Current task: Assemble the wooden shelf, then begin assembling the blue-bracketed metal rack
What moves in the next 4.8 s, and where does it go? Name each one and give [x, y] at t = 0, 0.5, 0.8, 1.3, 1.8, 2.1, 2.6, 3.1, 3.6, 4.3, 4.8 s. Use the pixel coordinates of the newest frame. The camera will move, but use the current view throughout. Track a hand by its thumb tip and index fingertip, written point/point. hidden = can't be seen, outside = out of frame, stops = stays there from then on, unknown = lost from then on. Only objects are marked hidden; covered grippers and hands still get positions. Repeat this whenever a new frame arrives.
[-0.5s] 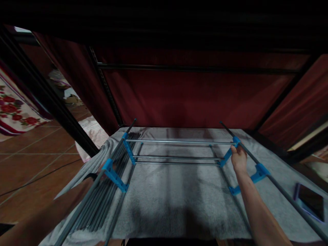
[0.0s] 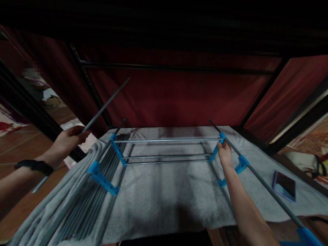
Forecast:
gray metal rod: [87, 128] [131, 135] [154, 139] [164, 152] [171, 161] [170, 162] [174, 158] [168, 159] [166, 156] [168, 155] [168, 154]
right hand: [218, 142]/[218, 139] [220, 153]/[224, 147] [214, 160]/[216, 155] [219, 158]/[218, 156] [217, 157]/[216, 157] [212, 160]/[212, 160] [213, 159]/[213, 158] [209, 154]/[209, 155] [215, 154]/[220, 151] [217, 152]/[220, 145] [217, 152]/[220, 145]

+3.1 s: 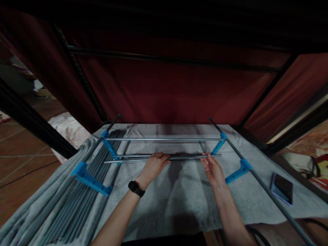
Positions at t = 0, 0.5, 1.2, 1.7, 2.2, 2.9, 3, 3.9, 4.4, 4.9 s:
gray metal rod: [164, 159] [162, 155] [165, 154] [165, 153] [166, 151] [166, 150] [166, 150] [169, 148] [164, 149] [165, 151]
left hand: [169, 161]/[170, 157] [167, 156]/[167, 154] [170, 155]/[170, 153] [170, 154]/[170, 152] [171, 152]/[171, 151] [171, 151]/[170, 151] [171, 150]/[170, 152] [171, 149]/[170, 152] [169, 151]/[171, 146] [159, 153]/[163, 149]
right hand: [208, 155]/[208, 155] [214, 154]/[219, 151] [216, 152]/[219, 145] [216, 152]/[220, 145] [216, 153]/[220, 145] [216, 154]/[219, 145] [216, 154]/[220, 145] [216, 154]/[219, 146] [215, 157]/[223, 149] [194, 163]/[191, 153]

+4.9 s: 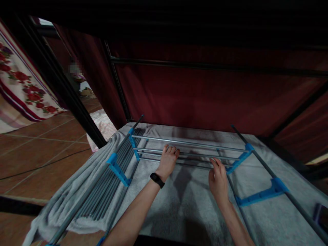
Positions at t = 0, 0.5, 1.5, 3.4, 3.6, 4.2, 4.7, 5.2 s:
left hand: [176, 155]/[180, 152] [170, 154]/[172, 150] [126, 140]/[136, 143] [126, 138]/[131, 144] [126, 139]/[132, 145] [124, 138]/[128, 145] [130, 139]/[134, 145] [132, 138]/[135, 144]
right hand: [213, 172]/[210, 160] [195, 160]/[188, 152] [196, 159]/[189, 153] [133, 148]/[136, 144] [133, 147]/[136, 145] [131, 146]/[133, 143] [138, 146]/[136, 146] [138, 147]/[136, 146]

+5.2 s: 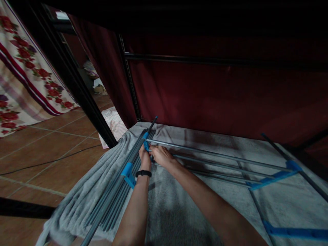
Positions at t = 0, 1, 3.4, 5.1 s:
left hand: [145, 142]/[147, 147] [135, 139]/[143, 142] [138, 147]/[147, 151] [144, 151]/[149, 156]
right hand: [151, 152]/[148, 150] [166, 152]/[161, 144] [178, 176]/[173, 168] [178, 169]/[169, 164]

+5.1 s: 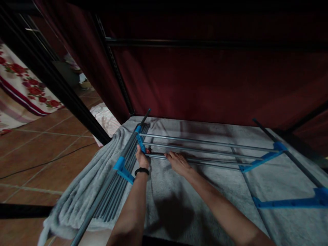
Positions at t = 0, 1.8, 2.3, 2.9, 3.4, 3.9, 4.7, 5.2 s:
blue-bracketed metal rack: [200, 142] [200, 142] [201, 142] [200, 143] [200, 142] [194, 139] [191, 139] [189, 139]
right hand: [173, 160]/[165, 156] [174, 157]/[165, 152] [174, 158]/[164, 152] [173, 157]/[164, 151] [172, 157]/[163, 151] [171, 156]/[165, 152] [208, 170]/[200, 162] [244, 172]/[246, 164]

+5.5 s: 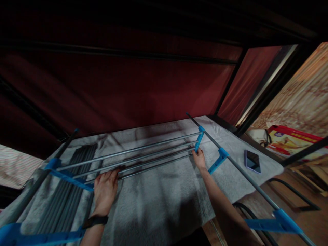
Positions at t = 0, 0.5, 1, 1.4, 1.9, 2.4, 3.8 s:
left hand: [116, 176]/[119, 172] [115, 176]/[119, 172] [115, 176]/[120, 172] [115, 176]/[120, 172] [118, 175]/[121, 169] [177, 158]/[180, 151] [192, 151]/[193, 150]

